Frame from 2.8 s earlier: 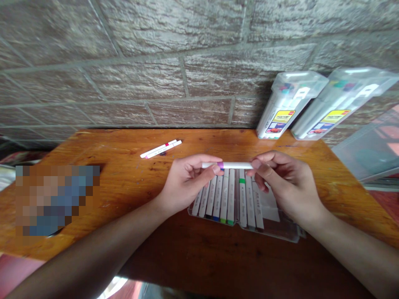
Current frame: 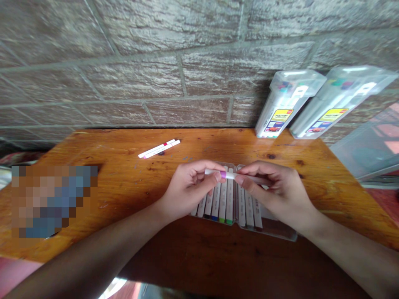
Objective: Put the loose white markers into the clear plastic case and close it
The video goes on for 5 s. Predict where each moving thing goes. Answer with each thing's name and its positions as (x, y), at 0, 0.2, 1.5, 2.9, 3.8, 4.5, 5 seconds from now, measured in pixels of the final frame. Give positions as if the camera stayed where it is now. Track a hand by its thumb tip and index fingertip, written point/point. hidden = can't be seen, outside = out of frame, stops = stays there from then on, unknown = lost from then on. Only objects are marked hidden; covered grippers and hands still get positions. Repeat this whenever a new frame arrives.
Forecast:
white marker with purple band: (238, 177) (236, 174) (231, 162) (237, 159) (237, 163) (238, 164) (237, 160)
left hand: (227, 175)/(227, 174) (225, 171)/(225, 169) (214, 159)/(216, 157) (214, 168)/(228, 155) (213, 163)/(225, 165) (215, 166)/(227, 165) (214, 159)/(224, 156)
right hand: (235, 180)/(237, 178) (237, 177)/(238, 175) (263, 158)/(247, 154) (259, 150)/(254, 152) (257, 151)/(253, 154) (258, 152)/(253, 155) (261, 149)/(257, 154)

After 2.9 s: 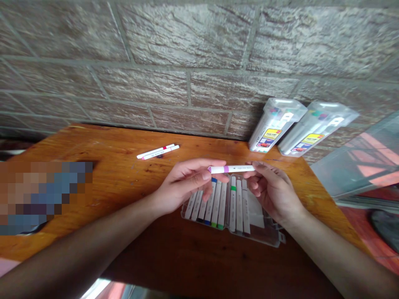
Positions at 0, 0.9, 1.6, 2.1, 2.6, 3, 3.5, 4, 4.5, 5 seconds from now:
white marker with purple band: (232, 169) (232, 172) (233, 173) (232, 169) (229, 170) (228, 171) (234, 187) (234, 191) stops
left hand: (212, 174)/(225, 164) (211, 170)/(221, 173) (213, 173)/(224, 173) (212, 167)/(220, 165) (215, 171)/(218, 167) (216, 171)/(217, 168) (224, 187)/(224, 184) (222, 191)/(225, 191) (222, 194)/(223, 192) (223, 192)/(221, 193)
right hand: (251, 162)/(247, 164) (250, 163)/(246, 165) (250, 164)/(246, 166) (253, 161)/(249, 166) (254, 162)/(251, 167) (251, 166)/(249, 174) (229, 189)/(231, 186) (224, 195)/(233, 194) (224, 195)/(230, 197) (225, 196)/(227, 197)

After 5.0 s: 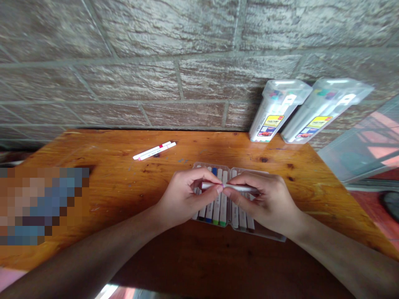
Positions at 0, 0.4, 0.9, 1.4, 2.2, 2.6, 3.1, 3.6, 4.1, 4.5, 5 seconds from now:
white marker with purple band: (231, 187) (226, 184) (222, 180) (214, 174) (213, 170) (210, 169) (209, 169) (211, 169) (214, 168) (232, 193) (238, 206)
left hand: (223, 187)/(221, 189) (221, 179)/(219, 182) (215, 169)/(212, 177) (208, 163)/(206, 169) (198, 156)/(200, 160) (198, 155)/(199, 156) (198, 153)/(197, 154) (200, 153)/(199, 152) (211, 164)/(209, 163) (227, 202)/(232, 192) (230, 213)/(240, 209)
right hand: (225, 192)/(227, 192) (227, 190)/(223, 190) (229, 186)/(224, 184) (232, 185)/(224, 182) (236, 189)/(223, 174) (238, 190)/(221, 172) (239, 189)/(223, 170) (237, 191)/(221, 174) (226, 186)/(221, 177) (230, 185)/(221, 180) (233, 188)/(224, 183)

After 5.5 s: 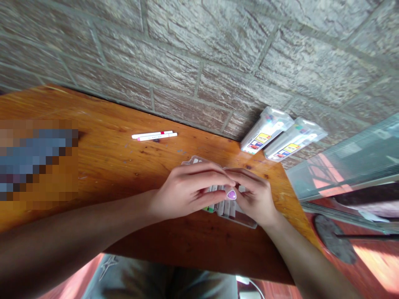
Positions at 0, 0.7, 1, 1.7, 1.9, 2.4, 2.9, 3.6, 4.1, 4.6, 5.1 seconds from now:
white marker with purple band: (233, 193) (220, 171) (214, 169) (210, 164) (211, 164) (230, 176) (242, 194) (235, 201) (235, 204) (234, 204) (239, 178)
left hand: (231, 195)/(237, 190) (221, 163)/(216, 161) (217, 151)/(209, 156) (210, 150)/(206, 156) (209, 150)/(206, 155) (220, 159)/(210, 159) (227, 191)/(230, 185) (223, 192)/(233, 192) (223, 193)/(234, 192) (221, 193)/(234, 192) (223, 191)/(230, 184)
right hand: (226, 184)/(221, 178) (227, 190)/(221, 185) (223, 195)/(217, 169) (222, 205)/(221, 171) (221, 205)/(220, 172) (230, 189)/(233, 173) (235, 195)/(241, 189) (230, 203)/(237, 195) (229, 206)/(238, 198) (227, 203)/(232, 193) (237, 184)/(234, 175)

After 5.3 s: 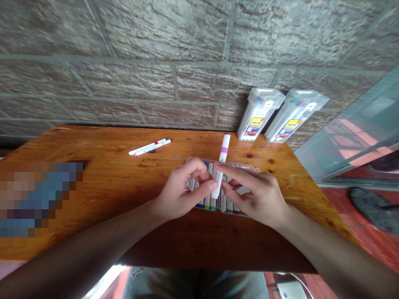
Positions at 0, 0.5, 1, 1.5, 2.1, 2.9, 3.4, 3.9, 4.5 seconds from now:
white marker with purple band: (221, 166) (228, 179) (247, 166) (248, 174) (245, 183) (243, 186) (242, 187) (243, 187) (240, 190)
left hand: (218, 184)/(205, 185) (227, 195)/(212, 194) (230, 211)/(228, 196) (228, 211)/(228, 198) (242, 223)/(245, 208) (239, 217)/(247, 204) (239, 216)/(246, 205) (239, 216)/(243, 207) (219, 185)/(223, 180)
right hand: (226, 184)/(212, 168) (231, 172)/(236, 138) (246, 143)/(247, 142) (242, 156)/(242, 152) (237, 169)/(239, 167) (234, 178)/(237, 171) (233, 178)/(237, 171) (234, 179)/(239, 172) (239, 156)/(247, 162)

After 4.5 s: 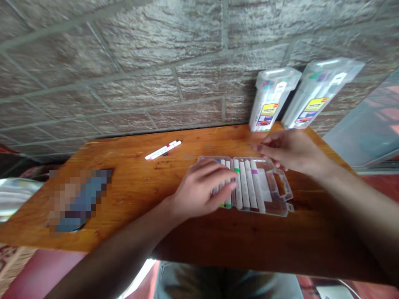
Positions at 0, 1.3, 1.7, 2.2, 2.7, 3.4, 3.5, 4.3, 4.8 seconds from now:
white marker with pink end: (166, 150) (206, 140) (220, 156) (232, 153) (233, 153) (232, 154) (233, 154) (232, 159) (232, 159)
left hand: (231, 182)/(236, 176) (194, 136)/(189, 139) (214, 153)/(209, 153) (215, 157)/(219, 153) (214, 163)/(222, 150) (217, 167)/(223, 152) (216, 165)/(223, 152) (214, 162)/(222, 161) (220, 178)/(223, 160)
right hand: (252, 149)/(262, 154) (252, 139)/(251, 149) (238, 162)/(236, 158) (248, 145)/(251, 150) (251, 143)/(252, 146) (251, 143)/(254, 148) (250, 143)/(253, 147) (249, 145)/(254, 153) (250, 144)/(254, 153)

